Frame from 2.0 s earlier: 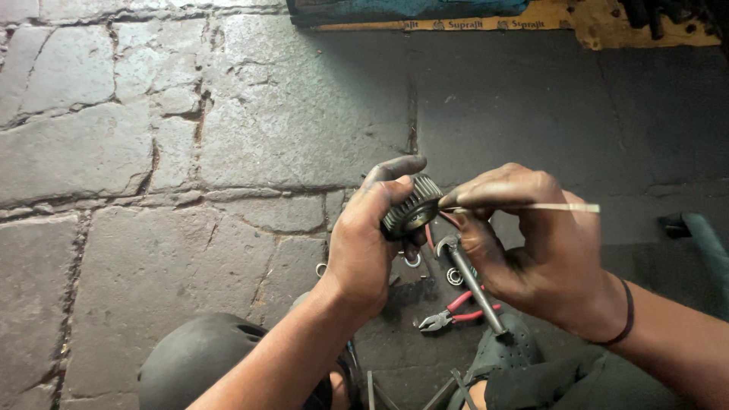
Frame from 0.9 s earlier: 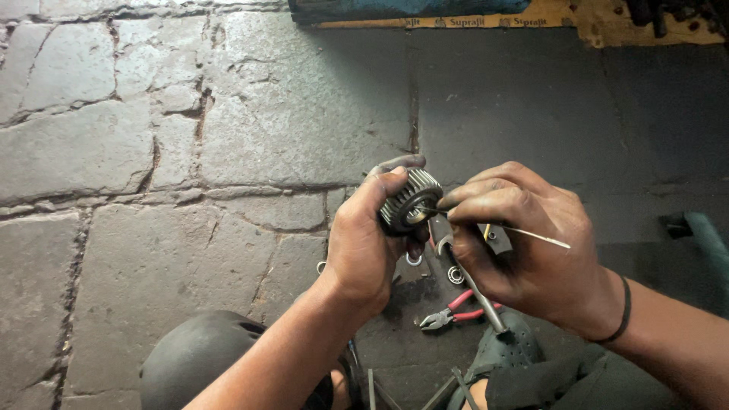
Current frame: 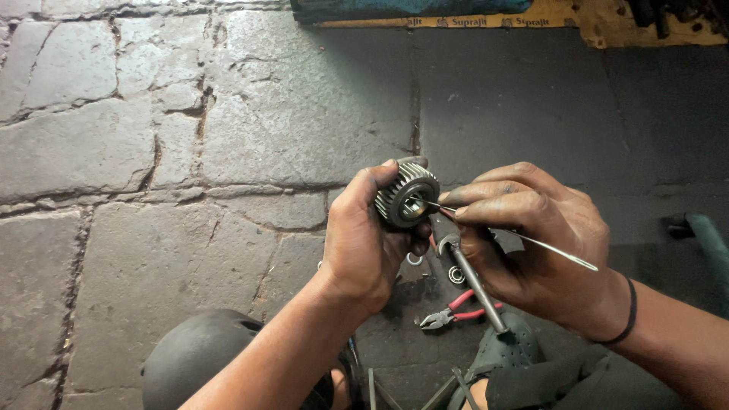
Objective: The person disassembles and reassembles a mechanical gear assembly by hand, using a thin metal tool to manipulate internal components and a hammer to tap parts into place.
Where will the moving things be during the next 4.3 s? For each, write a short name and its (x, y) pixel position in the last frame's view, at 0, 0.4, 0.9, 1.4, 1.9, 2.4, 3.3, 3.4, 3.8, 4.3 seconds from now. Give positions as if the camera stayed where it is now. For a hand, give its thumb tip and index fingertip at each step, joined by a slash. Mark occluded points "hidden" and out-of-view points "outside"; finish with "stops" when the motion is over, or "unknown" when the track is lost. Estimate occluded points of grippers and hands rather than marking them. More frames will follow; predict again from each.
helical steel gear: (407, 197) (388, 188) (371, 166) (383, 174) (384, 172) (383, 172) (377, 174) (378, 177) (386, 178) (396, 195)
thin metal pick tool: (510, 231) (531, 239) (507, 162) (511, 152) (516, 165) (512, 166) (514, 200) (506, 192) (570, 191) (517, 213)
left hand: (382, 165)/(423, 187) (362, 156)/(401, 170) (332, 137)/(390, 138) (350, 147)/(396, 145) (349, 142)/(393, 143) (348, 140)/(393, 142) (344, 142)/(386, 143) (346, 145)/(386, 146) (366, 149)/(391, 145) (378, 154)/(417, 160)
right hand: (449, 235)/(468, 210) (466, 239)/(492, 212) (485, 179)/(489, 167) (490, 168)/(495, 153) (475, 187)/(490, 170) (477, 182)/(488, 171) (483, 194)/(485, 188) (483, 188)/(484, 181) (518, 194)/(511, 180) (482, 216)/(467, 204)

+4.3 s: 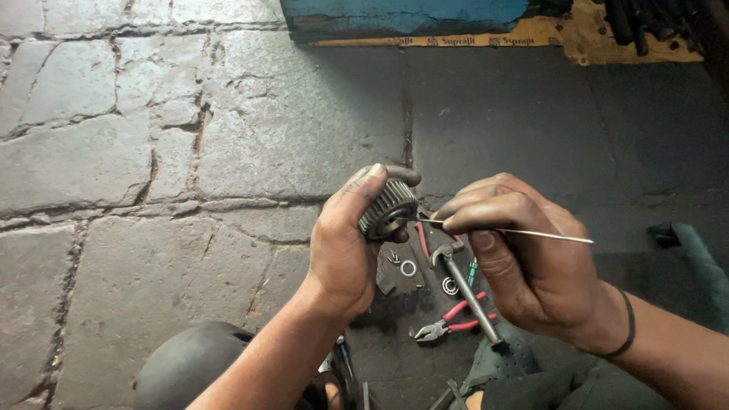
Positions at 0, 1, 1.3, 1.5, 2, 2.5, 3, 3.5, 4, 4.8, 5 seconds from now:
helical steel gear: (388, 211) (395, 212) (398, 210) (396, 210) (396, 211) (397, 211) (399, 212) (403, 216) stops
thin metal pick tool: (502, 230) (483, 226) (491, 219) (491, 225) (493, 225) (488, 229) (492, 234) (497, 234) (498, 227) (499, 234) (495, 226)
left hand: (371, 172)/(408, 177) (376, 172)/(409, 193) (377, 171)/(412, 195) (375, 170)/(411, 197) (374, 171)/(412, 196) (377, 172)/(410, 195) (380, 174)/(408, 194) (391, 184)/(414, 179) (394, 194)/(422, 179) (391, 193)/(419, 178) (400, 194)/(422, 181)
right hand: (469, 233)/(455, 221) (448, 230)/(445, 220) (457, 220)/(449, 214) (454, 223)/(448, 212) (455, 225)/(446, 210) (449, 232)/(445, 220) (450, 236)/(445, 224) (456, 230)/(452, 220) (464, 228)/(453, 222) (462, 232)/(452, 226) (456, 228)/(447, 222)

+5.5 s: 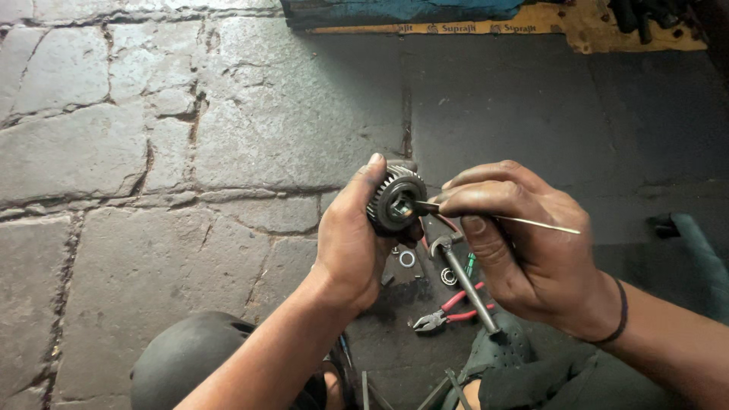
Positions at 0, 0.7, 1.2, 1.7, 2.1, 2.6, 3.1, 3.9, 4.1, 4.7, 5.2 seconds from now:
helical steel gear: (398, 200) (399, 199) (413, 200) (414, 205) stops
thin metal pick tool: (497, 218) (488, 222) (534, 200) (517, 208) (518, 212) (515, 216) (516, 215) (506, 219) (516, 216) (515, 206) (503, 216)
left hand: (373, 160)/(407, 180) (370, 169)/(410, 179) (400, 163)/(421, 197) (408, 168)/(422, 210) (407, 164)/(421, 205) (409, 168)/(418, 208) (409, 169)/(422, 210) (409, 167)/(423, 208) (417, 171)/(427, 207) (420, 175)/(421, 216) (415, 169)/(429, 205)
right hand: (453, 217)/(446, 203) (447, 223)/(442, 209) (496, 202)/(482, 190) (481, 211)/(467, 203) (484, 218)/(469, 205) (479, 219)/(466, 206) (477, 218)/(465, 213) (472, 222)/(458, 214) (483, 221)/(468, 216) (480, 210)/(465, 209) (464, 218)/(454, 212)

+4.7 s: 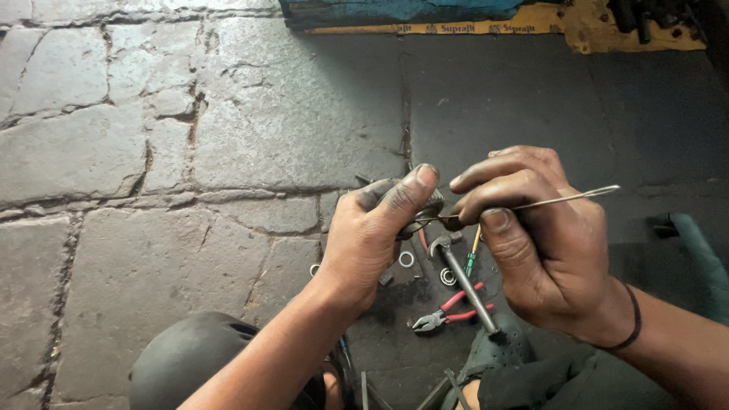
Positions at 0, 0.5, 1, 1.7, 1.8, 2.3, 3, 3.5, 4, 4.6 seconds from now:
thin metal pick tool: (517, 207) (506, 218) (504, 225) (503, 221) (501, 220) (501, 225) (502, 238) (500, 244) (505, 244) (495, 246)
left hand: (421, 176)/(422, 217) (416, 170)/(430, 206) (405, 163)/(421, 214) (406, 163)/(425, 207) (404, 164)/(425, 208) (406, 163)/(422, 208) (401, 163)/(421, 214) (399, 161)/(420, 211) stops
right hand: (482, 212)/(467, 211) (465, 220)/(455, 214) (465, 226)/(454, 219) (462, 223)/(455, 219) (460, 222)/(453, 216) (460, 226)/(453, 222) (459, 235)/(455, 231) (453, 242)/(450, 235) (461, 242)/(454, 235) (447, 245)/(444, 235)

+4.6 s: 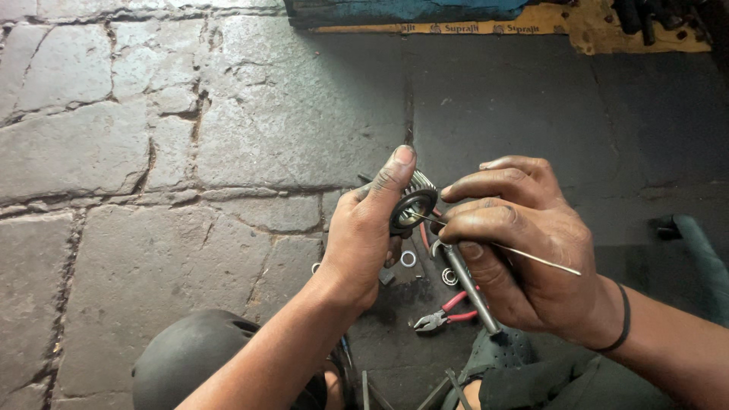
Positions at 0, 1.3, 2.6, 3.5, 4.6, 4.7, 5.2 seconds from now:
helical steel gear: (412, 204) (409, 200) (411, 201) (413, 204) (357, 171) (345, 168) (361, 172)
thin metal pick tool: (497, 244) (504, 249) (504, 242) (495, 239) (509, 266) (502, 260) (501, 173)
left hand: (401, 156)/(421, 206) (393, 153)/(417, 209) (396, 152)/(415, 205) (398, 156)/(422, 207) (311, 136)/(386, 169) (298, 135)/(376, 162) (312, 131)/(391, 170)
right hand: (448, 243)/(445, 233) (455, 247)/(449, 236) (454, 236)/(449, 228) (455, 237)/(450, 231) (472, 262)/(456, 256) (469, 259)/(455, 254) (497, 175)/(469, 187)

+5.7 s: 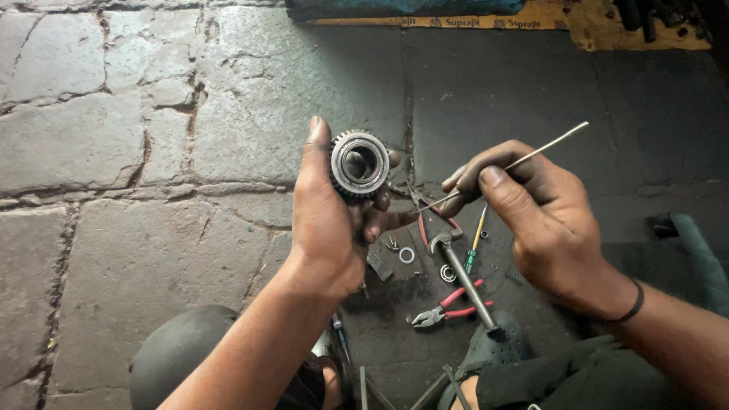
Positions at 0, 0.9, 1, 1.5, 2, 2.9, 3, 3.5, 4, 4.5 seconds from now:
helical steel gear: (360, 164) (362, 161) (363, 162) (363, 161) (364, 161) (365, 163) (368, 165) (410, 189) (408, 193) (414, 195)
thin metal pick tool: (503, 170) (508, 168) (504, 168) (506, 172) (511, 170) (533, 164) (545, 174) (539, 211) (538, 212) (516, 210)
left hand: (309, 124)/(380, 161) (309, 121)/(392, 162) (311, 120)/(392, 160) (313, 121)/(393, 162) (315, 119)/(393, 163) (316, 122)/(386, 162) (322, 120)/(386, 167) (388, 143)/(407, 202) (381, 146)/(416, 194) (393, 149)/(420, 189)
right hand: (491, 174)/(464, 184) (496, 170)/(471, 177) (492, 171)/(467, 178) (491, 175)/(465, 183) (495, 174)/(472, 176) (513, 169)/(491, 170) (523, 173)/(497, 174) (501, 213)/(483, 202) (486, 217)/(475, 206) (470, 212)/(461, 205)

